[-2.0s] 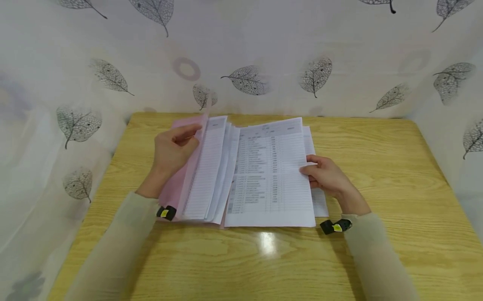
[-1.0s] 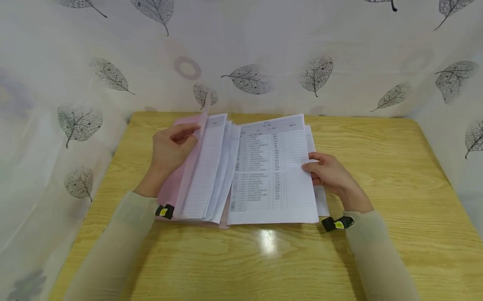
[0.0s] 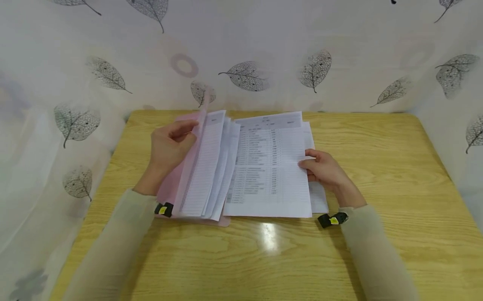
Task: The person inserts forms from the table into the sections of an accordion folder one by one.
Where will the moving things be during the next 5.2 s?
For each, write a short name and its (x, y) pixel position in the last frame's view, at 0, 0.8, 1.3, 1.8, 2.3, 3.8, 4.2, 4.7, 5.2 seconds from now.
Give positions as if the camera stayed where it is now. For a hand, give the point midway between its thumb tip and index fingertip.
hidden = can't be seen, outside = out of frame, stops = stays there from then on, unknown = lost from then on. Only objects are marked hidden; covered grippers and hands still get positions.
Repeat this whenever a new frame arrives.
printed paper form: (269, 165) (272, 165) (269, 167) (267, 166) (269, 168) (272, 172) (271, 173) (278, 174) (279, 176)
left hand: (193, 129) (191, 128) (190, 126) (188, 125) (185, 122) (180, 118) (180, 118) (178, 117) (177, 115)

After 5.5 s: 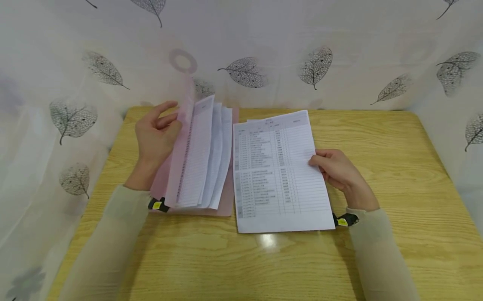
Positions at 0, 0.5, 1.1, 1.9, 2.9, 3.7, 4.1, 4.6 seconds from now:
printed paper form: (280, 171) (278, 174) (272, 176) (280, 180) (270, 181) (249, 164) (241, 164) (238, 163)
right hand: (306, 159) (304, 161) (299, 162) (304, 162) (293, 162) (275, 153) (268, 149) (268, 149)

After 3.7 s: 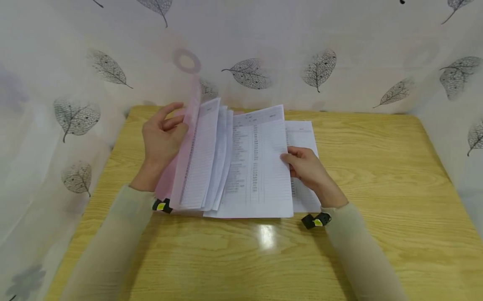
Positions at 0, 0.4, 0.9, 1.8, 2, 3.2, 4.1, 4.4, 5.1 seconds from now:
printed paper form: (251, 165) (243, 164) (240, 163) (241, 166) (238, 166) (230, 160) hidden hidden hidden
printed paper form: (301, 140) (301, 140) (301, 140) (301, 140) (301, 140) (301, 140) (301, 140) (301, 140) (286, 165)
right hand: (278, 154) (271, 150) (271, 151) (256, 157) (248, 158) (229, 156) (285, 151) (303, 153) (317, 156)

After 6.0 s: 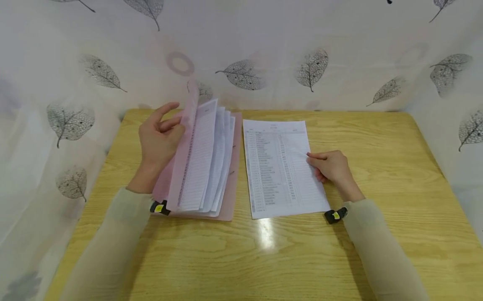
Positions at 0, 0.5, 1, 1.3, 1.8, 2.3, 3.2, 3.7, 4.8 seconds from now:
printed paper form: (281, 166) (285, 165) (283, 167) (284, 163) (279, 151) (279, 148) (276, 150) (277, 150) (274, 154)
right hand: (308, 158) (311, 153) (312, 151) (312, 150) (312, 143) (311, 143) (308, 145) (309, 144) (306, 147)

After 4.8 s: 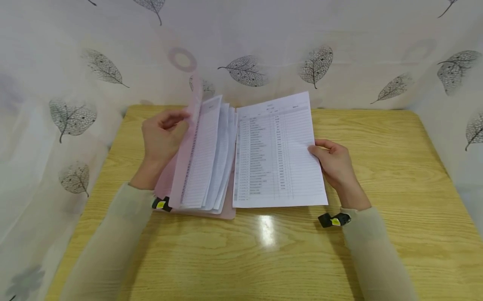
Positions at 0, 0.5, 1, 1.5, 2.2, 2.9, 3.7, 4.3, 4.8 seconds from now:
printed paper form: (277, 151) (275, 153) (276, 151) (276, 151) (268, 151) (271, 147) (246, 161) (244, 163) (238, 164)
right hand: (309, 145) (307, 147) (309, 147) (310, 147) (302, 146) (303, 142) (268, 151) (259, 154) (245, 156)

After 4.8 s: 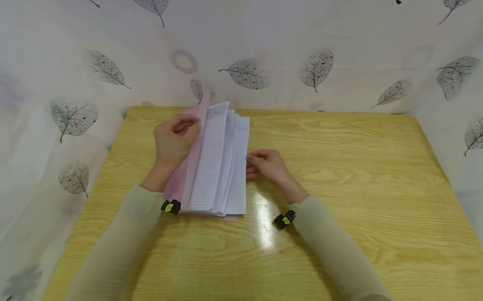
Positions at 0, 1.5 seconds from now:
left hand: (196, 122) (209, 132)

